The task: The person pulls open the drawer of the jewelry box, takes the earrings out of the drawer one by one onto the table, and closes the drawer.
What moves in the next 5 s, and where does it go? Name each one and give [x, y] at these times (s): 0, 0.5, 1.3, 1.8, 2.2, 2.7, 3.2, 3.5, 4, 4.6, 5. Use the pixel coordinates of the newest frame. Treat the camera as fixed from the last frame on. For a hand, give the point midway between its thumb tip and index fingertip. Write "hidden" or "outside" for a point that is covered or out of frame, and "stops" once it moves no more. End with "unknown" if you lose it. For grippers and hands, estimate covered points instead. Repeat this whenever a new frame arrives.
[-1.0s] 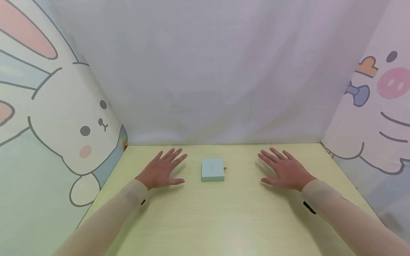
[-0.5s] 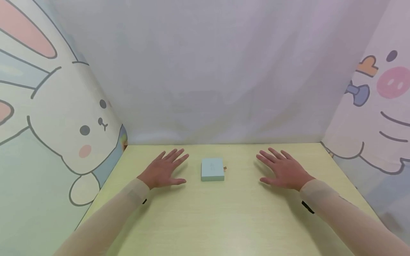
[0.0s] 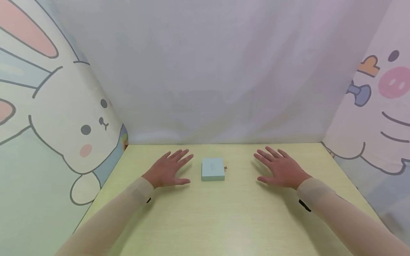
left hand: [190, 170] [198, 171] [209, 174] unknown
right hand: [259, 168] [258, 168] [256, 169] [249, 169] [240, 171] [232, 170] [227, 171] [227, 170] [228, 171] [234, 172] [236, 171]

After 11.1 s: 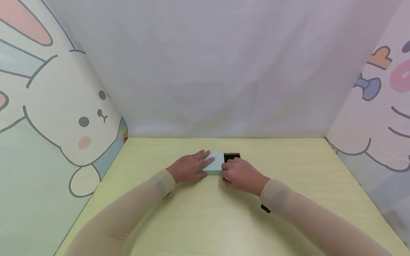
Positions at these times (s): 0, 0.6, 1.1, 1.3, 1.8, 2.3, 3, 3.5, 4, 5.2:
right hand: [224, 181] [221, 188] [218, 192] [219, 192] [219, 194] [218, 193] [218, 190] [222, 185] [226, 179] [234, 164]

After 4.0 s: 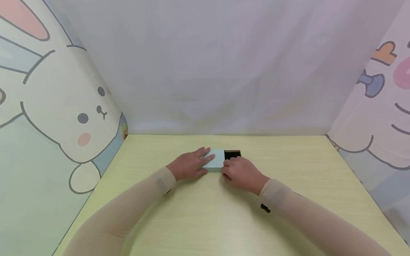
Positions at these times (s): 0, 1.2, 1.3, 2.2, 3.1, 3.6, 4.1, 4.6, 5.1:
right hand: [226, 177] [234, 162] stops

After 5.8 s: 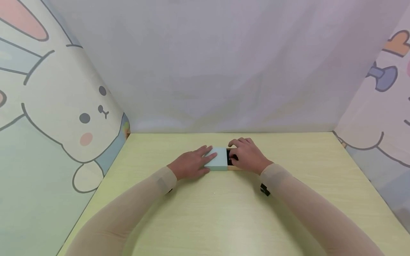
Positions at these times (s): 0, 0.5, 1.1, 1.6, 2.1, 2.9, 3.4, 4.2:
right hand: [233, 159] [232, 159] [233, 160] [232, 160] [230, 163] [226, 173] [224, 184] [225, 190]

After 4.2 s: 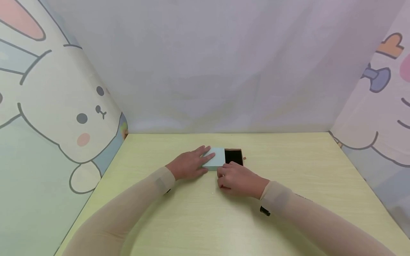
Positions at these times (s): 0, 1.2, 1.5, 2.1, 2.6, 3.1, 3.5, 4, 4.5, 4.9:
right hand: [223, 190] [221, 193] [220, 194] [222, 187] [230, 172] [237, 164] [242, 159] [248, 160] stops

